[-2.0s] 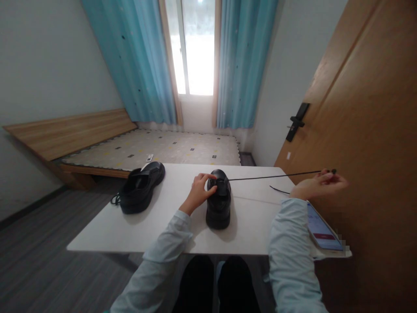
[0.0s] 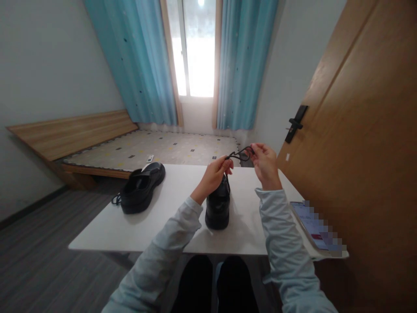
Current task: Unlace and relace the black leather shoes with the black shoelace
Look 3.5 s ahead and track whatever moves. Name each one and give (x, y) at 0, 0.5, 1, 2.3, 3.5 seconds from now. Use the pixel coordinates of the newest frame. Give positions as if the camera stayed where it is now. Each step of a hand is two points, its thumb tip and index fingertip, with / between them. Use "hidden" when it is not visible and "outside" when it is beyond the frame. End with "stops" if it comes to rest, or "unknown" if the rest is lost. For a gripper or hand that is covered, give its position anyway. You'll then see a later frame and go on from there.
black shoelace: (237, 156) (236, 166) (237, 165) (168, 185) (174, 188)
left hand: (230, 159)/(232, 169) (237, 158)/(240, 164) (237, 159)/(240, 165) (170, 193)/(166, 192) (216, 193)/(221, 181)
right hand: (251, 145)/(252, 147) (224, 182)/(228, 180) (233, 176)/(235, 175) (224, 183)/(221, 186) (223, 187)/(227, 186)

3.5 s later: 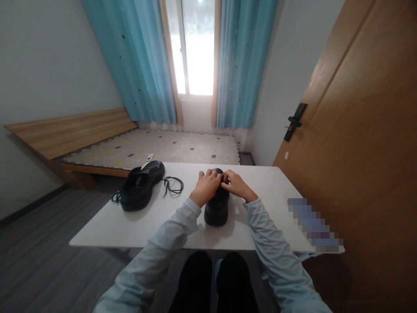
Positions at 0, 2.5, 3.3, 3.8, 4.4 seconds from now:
left hand: (215, 190)/(220, 179) (222, 194)/(221, 197) (222, 190)/(223, 193) (219, 190)/(225, 187) (220, 186)/(220, 187)

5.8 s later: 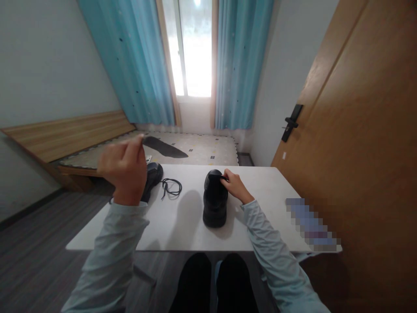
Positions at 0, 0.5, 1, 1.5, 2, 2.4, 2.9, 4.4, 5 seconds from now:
black leather shoe: (215, 199) (214, 199) (213, 196) (206, 189) (168, 183) (166, 186) (165, 186) (172, 180) (205, 183)
gray insole: (161, 147) (169, 184) (166, 187) stops
left hand: (144, 145)/(141, 140) (164, 200)/(167, 199) (224, 218)/(222, 199) (210, 203)/(213, 194) (175, 191)/(177, 183) (166, 195)/(167, 187) (213, 209)/(216, 207) (173, 190)/(178, 183) (207, 195)/(214, 189)
right hand: (222, 179)/(223, 180) (221, 179)/(222, 179) (217, 180)/(216, 180) (218, 176)/(215, 173) (217, 182)/(214, 181) (216, 186)/(214, 186) (217, 191)/(215, 193) (217, 191)/(215, 193) (218, 175)/(219, 166)

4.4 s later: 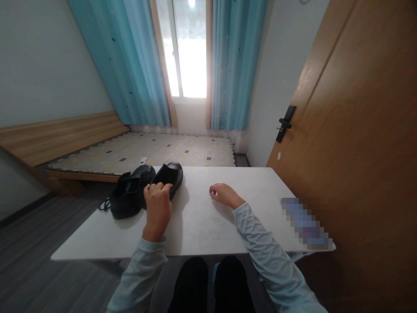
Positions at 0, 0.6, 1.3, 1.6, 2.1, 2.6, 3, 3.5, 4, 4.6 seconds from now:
black leather shoe: (166, 183) (200, 186) (208, 195) (208, 199) (208, 199) (208, 199) (208, 200) (217, 198) (199, 208) (208, 196)
gray insole: (158, 191) (158, 191) (158, 191) (158, 191) (167, 183) (167, 175) (172, 168) (199, 212) (209, 223) (208, 227)
left hand: (167, 193)/(172, 186) (202, 198)/(209, 191) (219, 204)/(217, 195) (192, 172)/(190, 174) (174, 182)/(166, 175) (167, 164)/(169, 160) (162, 152)/(164, 137) (196, 185)/(204, 166) (206, 190)/(210, 178) (209, 191)/(208, 188)
right hand: (213, 194)/(210, 195) (213, 178)/(214, 167) (215, 183)/(211, 180) stops

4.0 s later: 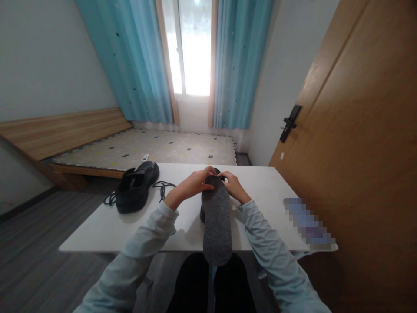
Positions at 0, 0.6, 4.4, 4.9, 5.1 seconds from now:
black leather shoe: (203, 204) (212, 193) (213, 198) stops
left hand: (211, 188)/(216, 176) (214, 188)/(213, 186) unknown

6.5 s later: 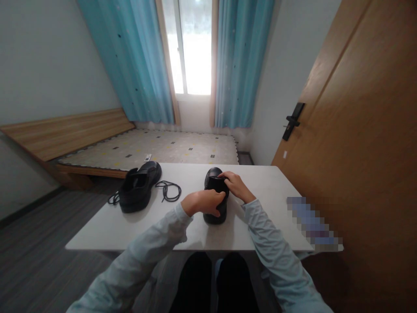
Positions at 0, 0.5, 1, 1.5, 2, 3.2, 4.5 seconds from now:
black shoelace: (169, 190) (169, 190) (169, 190) (169, 190) (171, 191) (196, 188) (192, 198)
left hand: (218, 217)/(220, 202) (217, 216)/(221, 201) (217, 216)/(221, 203) (221, 220)/(224, 207) (167, 183)/(163, 186) (212, 172)/(211, 171) (213, 173)/(213, 174)
right hand: (226, 180)/(217, 178) (227, 182)/(214, 179) (222, 183)/(211, 180) (220, 190)/(212, 187) (218, 190)/(213, 184) (216, 179)/(215, 176) (216, 174)/(215, 170)

